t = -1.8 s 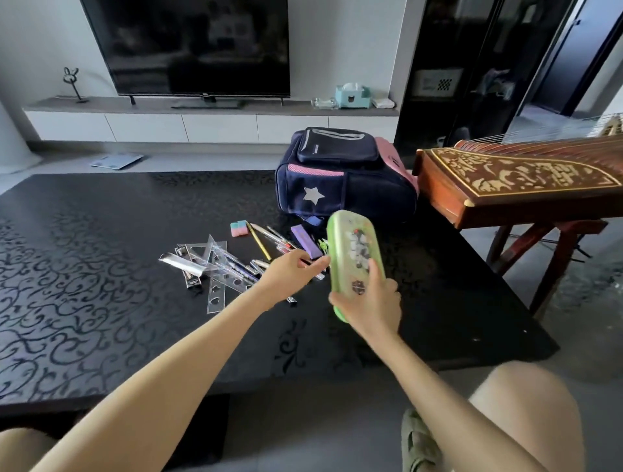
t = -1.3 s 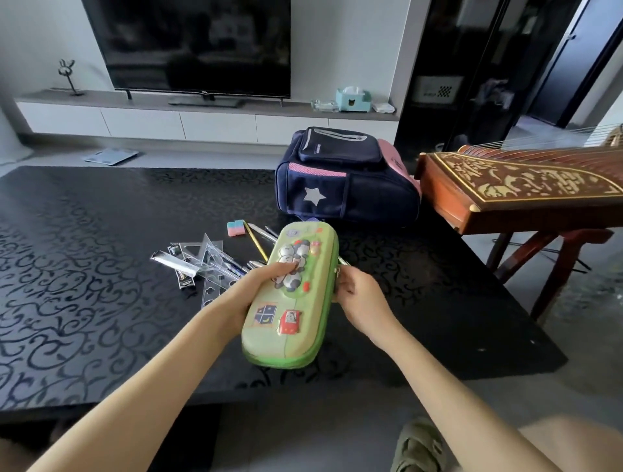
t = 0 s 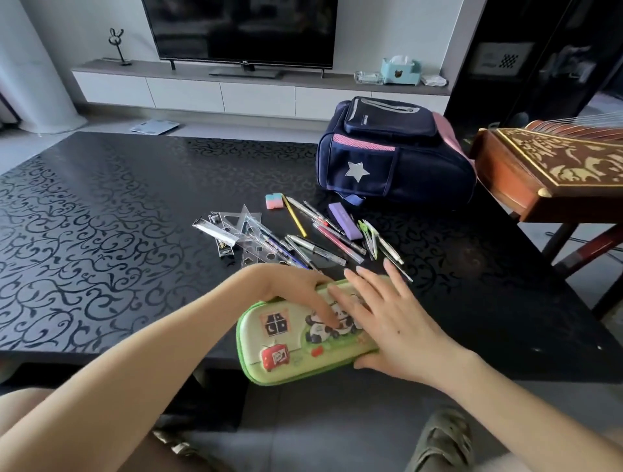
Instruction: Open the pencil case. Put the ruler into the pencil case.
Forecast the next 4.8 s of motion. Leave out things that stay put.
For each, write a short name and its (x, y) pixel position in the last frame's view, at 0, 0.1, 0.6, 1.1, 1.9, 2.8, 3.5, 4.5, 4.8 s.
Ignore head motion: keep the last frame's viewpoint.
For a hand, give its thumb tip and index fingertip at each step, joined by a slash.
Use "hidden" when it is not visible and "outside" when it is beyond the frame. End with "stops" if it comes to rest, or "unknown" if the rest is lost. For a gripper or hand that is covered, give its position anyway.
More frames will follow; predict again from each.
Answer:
green pencil case: (311, 333) (320, 337) (341, 311) (344, 297) (344, 297) (346, 302) (336, 300) (340, 303) (345, 297)
clear stencil ruler: (250, 251) (250, 251) (250, 251) (250, 251) (261, 255) (391, 296) (340, 331) (340, 331) hidden
long clear set square: (249, 224) (249, 224) (249, 224) (249, 224) (241, 213) (403, 273) hidden hidden hidden
left hand: (334, 326)/(339, 309) (347, 325)/(348, 311) (298, 280)/(304, 259) (226, 244)/(231, 234) (219, 248)/(217, 243) (307, 337)/(310, 314) (307, 265)/(293, 278) (258, 256)/(267, 253) (251, 238)/(252, 235)
right hand: (355, 367)/(338, 283) (361, 373)/(346, 296) (370, 271)/(360, 259) (256, 244)/(267, 246) (263, 242)/(260, 241) (387, 283)/(378, 288) (370, 314)/(363, 305) (316, 252)/(306, 251) (263, 234)/(268, 244)

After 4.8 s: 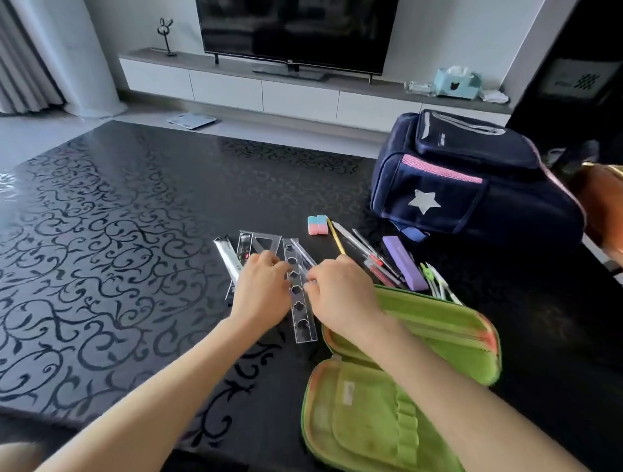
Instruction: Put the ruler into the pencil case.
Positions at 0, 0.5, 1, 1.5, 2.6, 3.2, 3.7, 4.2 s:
clear ruler with shape cutouts: (299, 290) (278, 319) (261, 388) (351, 306) (519, 422) (523, 431) (418, 452) (408, 438)
small clear set square: (265, 244) (265, 244) (265, 283) (270, 305) (383, 402) hidden hidden hidden
left hand: (290, 274)/(289, 267) (271, 287)/(287, 285) (261, 315)/(265, 289) (276, 346)/(268, 301) (360, 422)/(374, 412) (370, 422)/(382, 398) (411, 337)/(386, 341) (407, 348)/(381, 351)
right hand: (309, 277)/(312, 290) (233, 392)/(276, 330) (279, 463)/(286, 438) (388, 294)/(406, 332) (588, 450)/(575, 436) outside/(577, 458) (485, 470)/(482, 464) (480, 400)/(505, 378)

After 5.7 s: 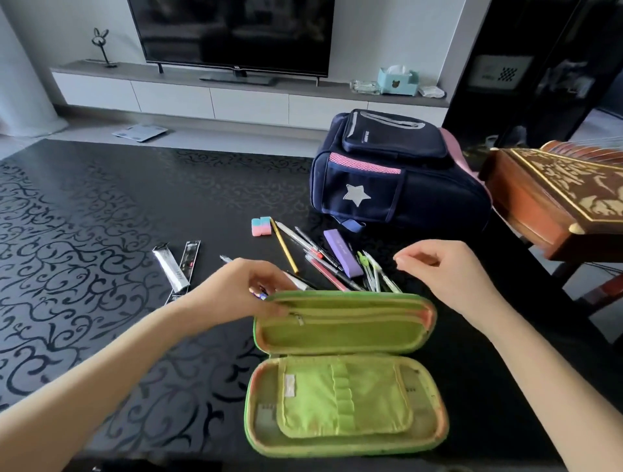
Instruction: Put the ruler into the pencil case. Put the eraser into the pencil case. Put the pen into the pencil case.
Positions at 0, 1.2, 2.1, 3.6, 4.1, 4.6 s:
green pencil case: (346, 370) (344, 391) (326, 360) (336, 373) (341, 372) (343, 376)
clear protractor: hidden (311, 293) (466, 390) (362, 421) hidden hidden
left hand: (292, 314)/(300, 293) (266, 369)/(292, 337) (259, 302)/(272, 290) (322, 385)/(319, 379) (258, 302)/(260, 291) (280, 279)/(280, 281)
right hand: (396, 258)/(389, 259) (314, 307)/(311, 281) (442, 410)/(441, 346) (384, 424)/(382, 424) (413, 303)/(408, 305) (369, 260)/(383, 259)

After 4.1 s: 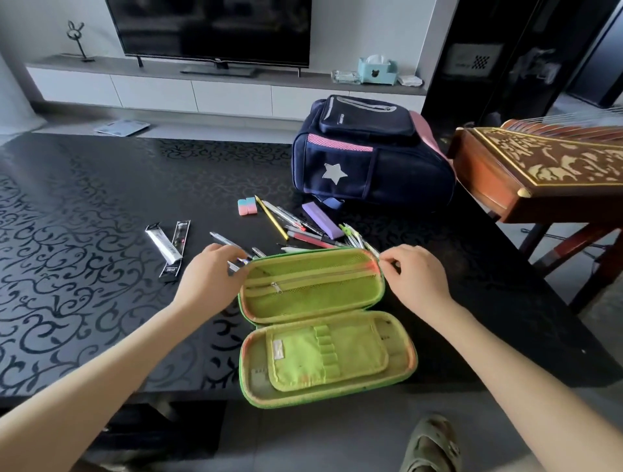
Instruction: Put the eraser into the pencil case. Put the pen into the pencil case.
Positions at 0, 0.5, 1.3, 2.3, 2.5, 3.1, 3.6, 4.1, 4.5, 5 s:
green pencil case: (323, 326) (326, 331) (321, 333) (296, 350) (297, 351) (296, 353) stops
green drawing compass: (351, 236) (351, 236) (351, 236) (317, 234) (295, 249) (283, 317) stops
thin pen refill: (391, 272) (391, 272) (391, 272) (391, 272) (391, 272) (378, 256) (303, 281) hidden hidden hidden
thin pen refill: hidden hidden hidden hidden hidden hidden hidden hidden (361, 228) (306, 297)
left hand: (247, 265)/(248, 256) (266, 245)/(265, 247) (259, 270)/(270, 263) (277, 308)/(268, 300) (276, 309)/(266, 304) (278, 296)/(273, 300) (295, 313)/(298, 304) (278, 301)/(280, 302) (281, 298)/(280, 304) (279, 295)/(272, 303)
right hand: (384, 260)/(380, 264) (347, 230)/(360, 229) (366, 264)/(374, 276) (322, 253)/(323, 248) (299, 265)/(301, 263) (376, 259)/(389, 267) (312, 274)/(317, 282) (349, 239)/(344, 252) (377, 249)/(380, 250) (305, 270)/(316, 284)

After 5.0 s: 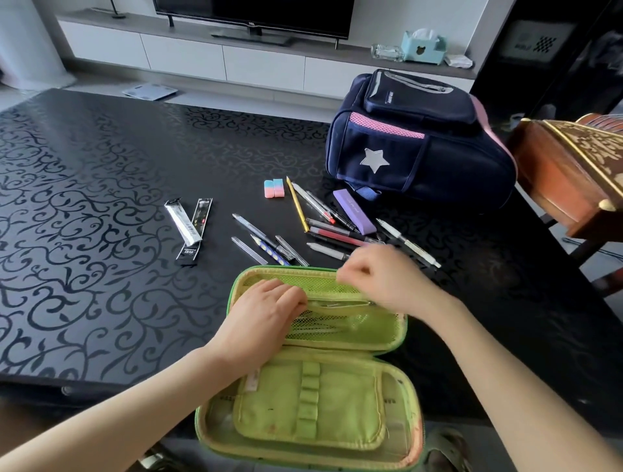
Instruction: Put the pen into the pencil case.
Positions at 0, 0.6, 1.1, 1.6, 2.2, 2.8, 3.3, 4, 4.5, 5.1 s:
thin pen refill: (407, 252) (387, 213) (322, 304) hidden hidden hidden hidden hidden hidden hidden
black pen: (334, 242) (334, 242) (334, 242) (327, 240) (327, 194) (276, 341) (288, 363) (310, 368) stops
blue dotted pencil: (271, 251) (271, 251) (271, 251) (271, 251) (271, 251) (271, 251) (271, 251) (267, 249) (265, 218) (245, 379)
left hand: (306, 299)/(297, 306) (302, 298)/(296, 304) (306, 299)/(301, 304) (224, 240)/(230, 239) (269, 213)/(271, 215) (263, 345)/(262, 340) (262, 366)/(257, 373) (244, 242)/(237, 250) (265, 228)/(287, 228) (227, 380)/(246, 362)
right hand: (337, 272)/(347, 289) (406, 238)/(405, 232) (327, 305)/(322, 306) (336, 239)/(342, 239) (334, 207)/(335, 214) (330, 343)/(328, 337) (357, 359)/(355, 362) (285, 250)/(294, 245) (266, 232)/(256, 240) (370, 367)/(369, 367)

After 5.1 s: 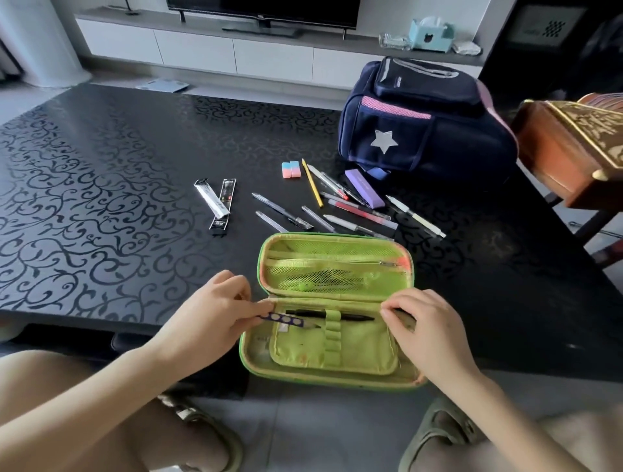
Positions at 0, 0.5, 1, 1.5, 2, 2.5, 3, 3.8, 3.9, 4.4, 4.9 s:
blue dotted pencil: (277, 318) (321, 323) stops
yellow pencil: (311, 183) (311, 183) (311, 183) (311, 178) (270, 195) (252, 323) (320, 333) (332, 334) stops
clear gel pen: (318, 219) (318, 219) (318, 219) (318, 219) (318, 219) (318, 219) (318, 219) (333, 188) (338, 221) (277, 339) (309, 344)
left hand: (262, 320)/(276, 308) (318, 339)/(313, 319) (292, 276)/(283, 273) (274, 205)/(275, 207) (277, 178)/(288, 178) (269, 323)/(278, 325) (329, 346)/(326, 337) (309, 315)/(304, 318) (303, 288)/(308, 294) (268, 339)/(280, 333) (306, 344)/(329, 333)
right hand: (382, 314)/(382, 314) (373, 320)/(375, 312) (369, 270)/(373, 271) (325, 195)/(329, 198) (283, 239)/(289, 253) (381, 312)/(385, 307) (384, 253)/(380, 258) (332, 195)/(332, 202) (329, 230)/(326, 237) (372, 317)/(369, 307) (370, 330)/(364, 330)

